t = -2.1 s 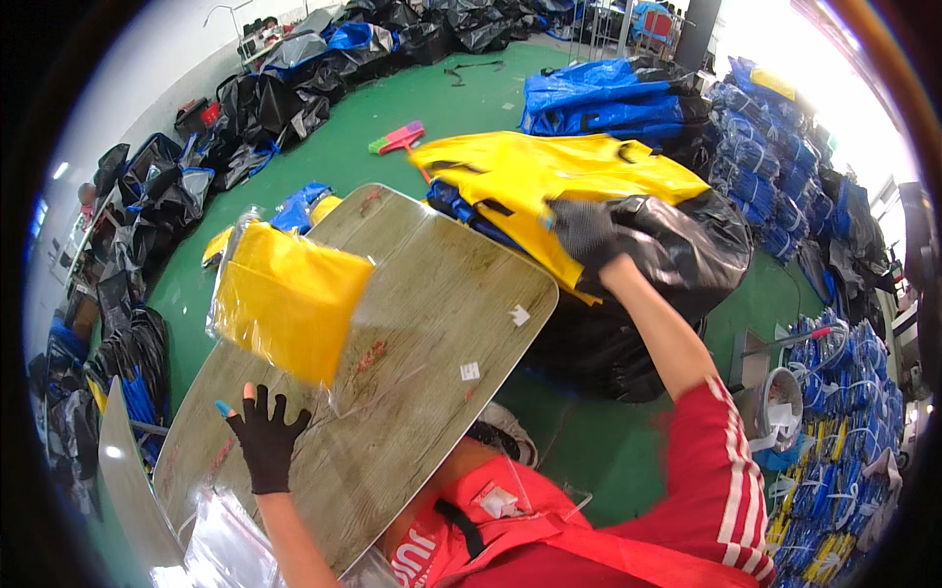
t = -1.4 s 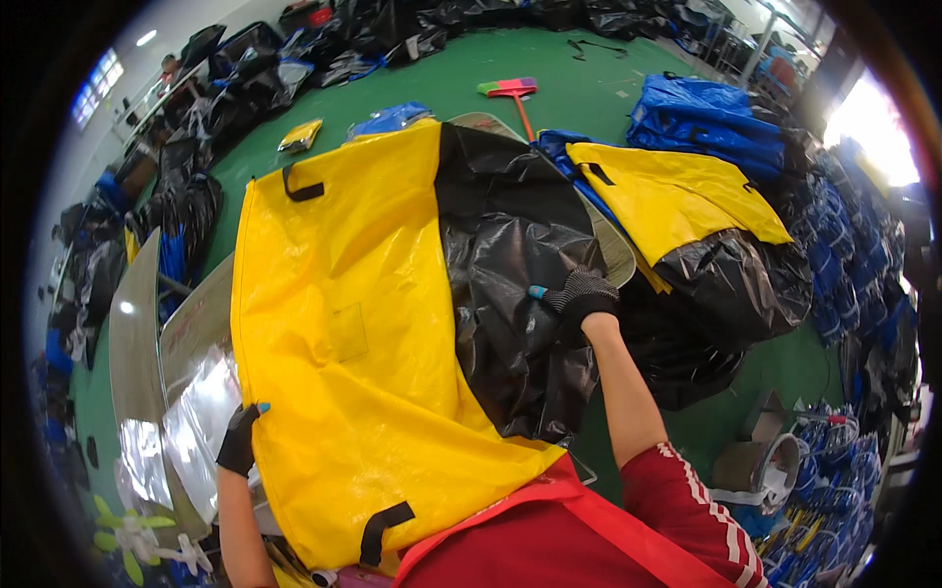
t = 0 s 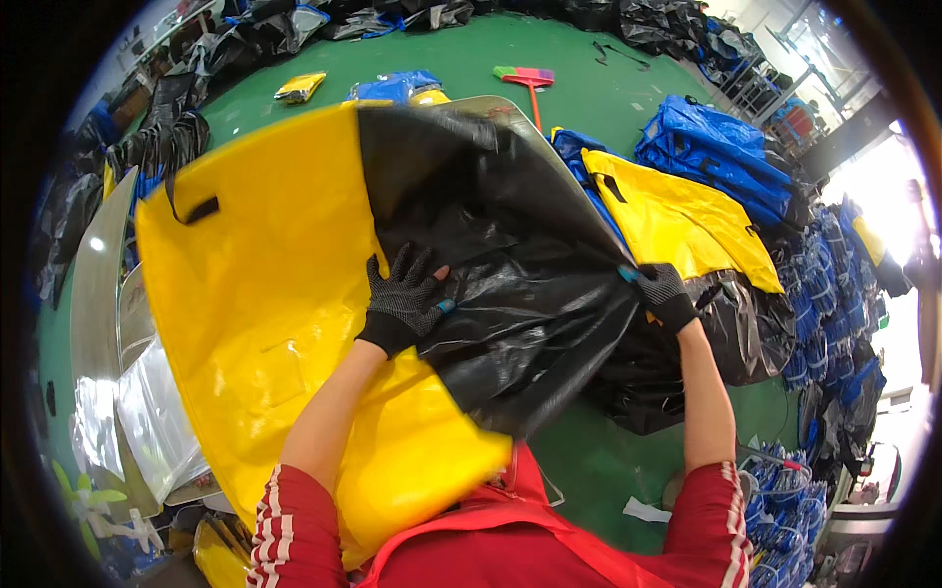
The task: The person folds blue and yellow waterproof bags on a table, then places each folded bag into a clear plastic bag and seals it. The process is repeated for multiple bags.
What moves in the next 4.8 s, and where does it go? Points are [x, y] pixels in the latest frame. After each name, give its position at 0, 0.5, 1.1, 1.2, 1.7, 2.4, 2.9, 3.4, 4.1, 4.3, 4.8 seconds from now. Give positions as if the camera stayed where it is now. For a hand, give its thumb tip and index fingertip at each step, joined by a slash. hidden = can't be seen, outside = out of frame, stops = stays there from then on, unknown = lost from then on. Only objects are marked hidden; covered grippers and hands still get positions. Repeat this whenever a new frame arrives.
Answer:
yellow and black waterproof bag: [368, 301] [367, 334] [342, 322] [365, 310] [377, 307] [380, 352] [392, 374] [396, 365] [422, 334] [405, 323] [369, 333]
left hand: [451, 310]/[449, 269] [283, 465]/[246, 444] [470, 483]/[469, 439] [533, 493]/[547, 469] [432, 330]/[436, 279] [263, 245]/[247, 201] [266, 399]/[251, 359] [404, 324]/[397, 281] [514, 328]/[517, 282] [451, 341]/[468, 305] [247, 470]/[243, 458]
right hand: [604, 278]/[606, 283] [492, 259]/[491, 207] [483, 230]/[490, 195] [476, 200]/[492, 165] [465, 151]/[468, 117] [476, 273]/[444, 252] [542, 304]/[529, 286] [485, 237]/[495, 176] [534, 390]/[529, 373] [479, 297]/[479, 288] [482, 289]/[496, 286]

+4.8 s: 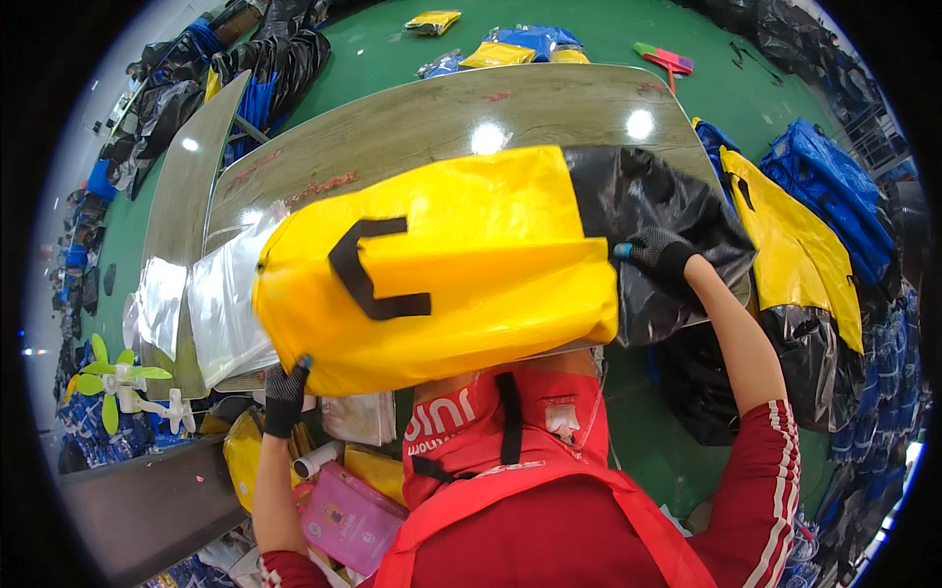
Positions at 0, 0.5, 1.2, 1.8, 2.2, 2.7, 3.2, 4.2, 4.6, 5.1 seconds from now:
yellow and black waterproof bag: [493, 265] [524, 265] [531, 268] [536, 297] [505, 298] [521, 287] [550, 278] [489, 305] [449, 309] [451, 316]
left hand: [319, 372]/[317, 360] [471, 277]/[457, 227] [560, 278]/[565, 234] [505, 364]/[523, 336] [308, 399]/[300, 389] [338, 308]/[310, 297] [516, 312]/[510, 247] [544, 408]/[556, 382] [478, 316]/[471, 263] [352, 332]/[351, 316]
right hand: [613, 252]/[624, 253] [638, 274]/[661, 263] [694, 252]/[702, 233] [588, 226]/[591, 225] [595, 221]/[613, 222] [611, 233]/[623, 238] [659, 255]/[657, 229] [531, 350]/[530, 282] [486, 340]/[492, 265] [477, 313]/[465, 276]

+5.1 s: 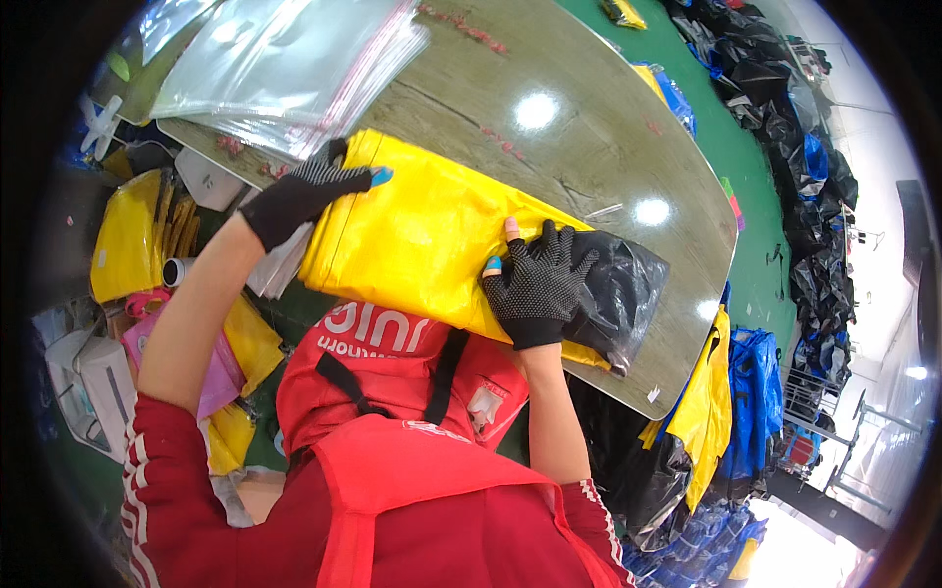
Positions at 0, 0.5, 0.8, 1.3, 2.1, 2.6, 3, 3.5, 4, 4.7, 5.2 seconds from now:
yellow and black waterproof bag: [478, 247] [574, 293] [586, 290] [593, 285] [553, 271] [551, 274] [573, 298] [455, 326] stops
clear plastic bag: hidden hidden hidden hidden [290, 42] [295, 61] [467, 170] [549, 189] [562, 191] [535, 187] [551, 197]
clear plastic bag: hidden hidden hidden hidden hidden hidden [487, 140] [632, 206] [662, 221] [652, 225] [652, 225]
left hand: [374, 178]/[376, 159] [626, 341]/[657, 292] [640, 341]/[663, 305] [623, 283]/[644, 272] [421, 140]/[414, 135] [320, 54]/[319, 51] [459, 189]/[461, 179] [482, 251]/[489, 246] [463, 257]/[487, 245] [467, 277]/[490, 262] [426, 234]/[430, 217]
right hand: [498, 263]/[517, 225] [482, 317]/[510, 283] [502, 327]/[513, 305] [589, 326]/[640, 304] [581, 318]/[577, 298] [588, 322]/[581, 297] [626, 346]/[619, 313] [509, 358]/[520, 334] [560, 302]/[550, 308] [553, 274]/[549, 283] [572, 305]/[559, 301]

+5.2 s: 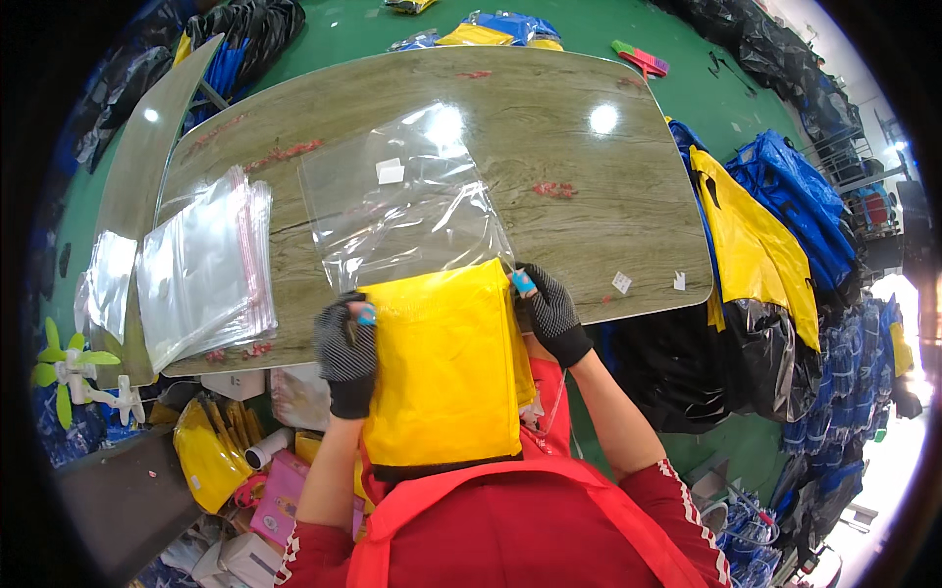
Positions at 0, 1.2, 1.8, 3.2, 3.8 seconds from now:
yellow and black waterproof bag: [445, 367] [438, 388] [497, 383] [454, 373] [444, 376]
clear plastic bag: [412, 220] [438, 303] [495, 317] [455, 355] [455, 428]
left hand: [370, 315]/[364, 301] [419, 408]/[409, 363] [444, 418]/[452, 366] [417, 418]/[415, 387] [349, 367]/[346, 275]
right hand: [517, 276]/[513, 278] [496, 396]/[492, 364] [549, 380]/[543, 354] [514, 397]/[501, 370] [517, 319]/[515, 303]

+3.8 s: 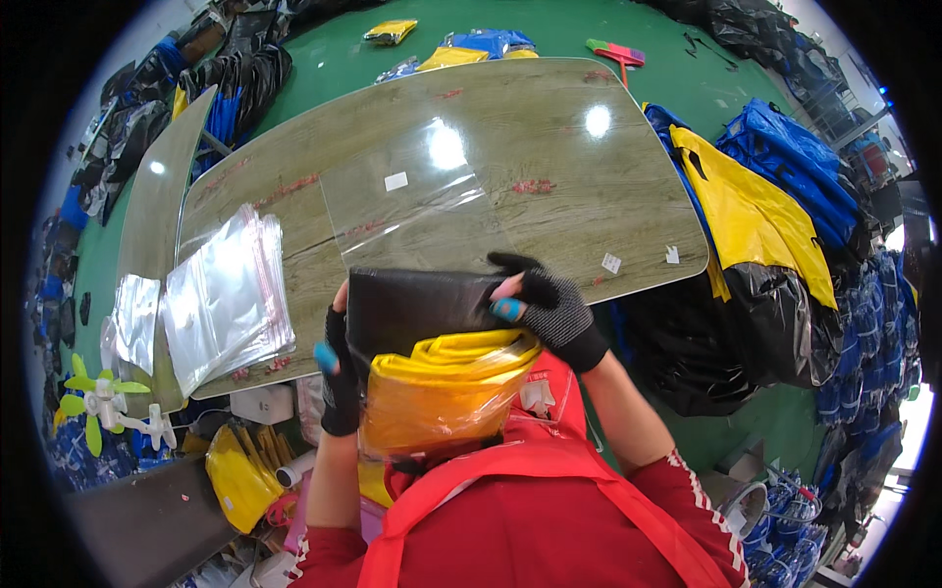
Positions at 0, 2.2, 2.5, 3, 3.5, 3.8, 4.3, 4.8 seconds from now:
yellow and black waterproof bag: [439, 360] [479, 380] [475, 378] [464, 358] [465, 348] [457, 334] [469, 356] [445, 302]
clear plastic bag: [445, 400] [482, 387] [476, 381] [464, 358] [466, 337] [451, 312] [470, 337] [445, 294]
left hand: [350, 354]/[347, 281] [451, 352]/[446, 337] [443, 327]/[440, 316] [409, 312]/[393, 266] [380, 294]/[380, 277] [346, 267]/[352, 259] [384, 314]/[381, 282] [288, 256]/[320, 246]
right hand: [501, 301]/[498, 288] [520, 285]/[511, 269] [517, 280]/[500, 265] [477, 286]/[470, 265] [526, 257]/[524, 251] [500, 175]/[499, 170] [514, 233]/[477, 198] [569, 190]/[535, 189]

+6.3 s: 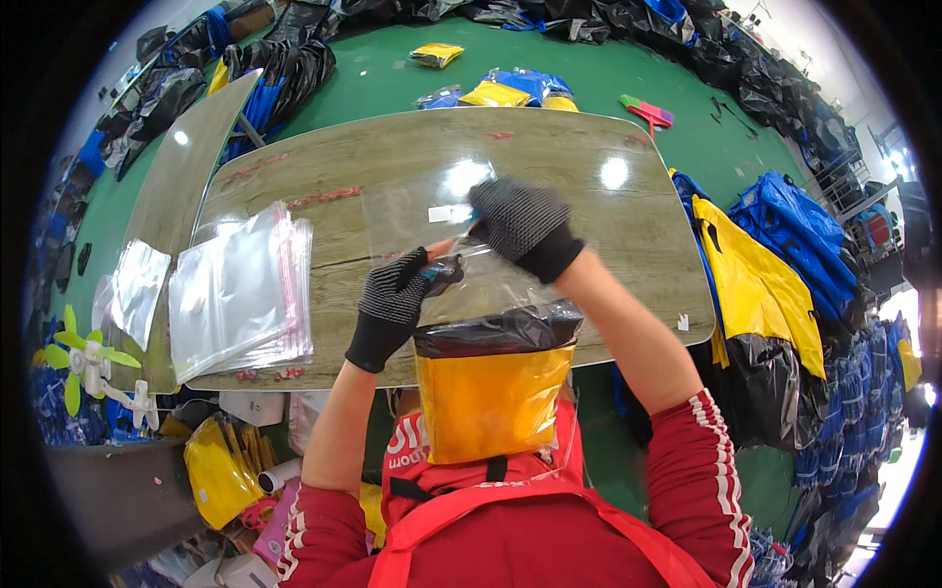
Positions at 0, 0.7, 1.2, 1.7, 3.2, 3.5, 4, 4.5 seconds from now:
yellow and black waterproof bag: [493, 379] [476, 375] [458, 393] [476, 200] [521, 94] stops
clear plastic bag: [493, 360] [477, 368] [460, 387] [474, 197] [521, 94] stops
yellow and black waterproof bag: [758, 309] [758, 309] [758, 309] [779, 326] [484, 295] [486, 291] [501, 260] [473, 286]
left hand: [424, 268]/[433, 251] [378, 325]/[394, 321] [397, 325]/[398, 289] [394, 172]/[408, 163] [294, 262]/[290, 256] [315, 259]/[310, 259] [580, 473]/[599, 444] [541, 284]/[553, 247]
right hand: [493, 217]/[498, 200] [590, 319]/[570, 308] [482, 330]/[482, 296] [717, 302]/[722, 303] [685, 303]/[679, 303] [697, 283]/[704, 288] [672, 168]/[671, 172] [646, 312]/[659, 300]

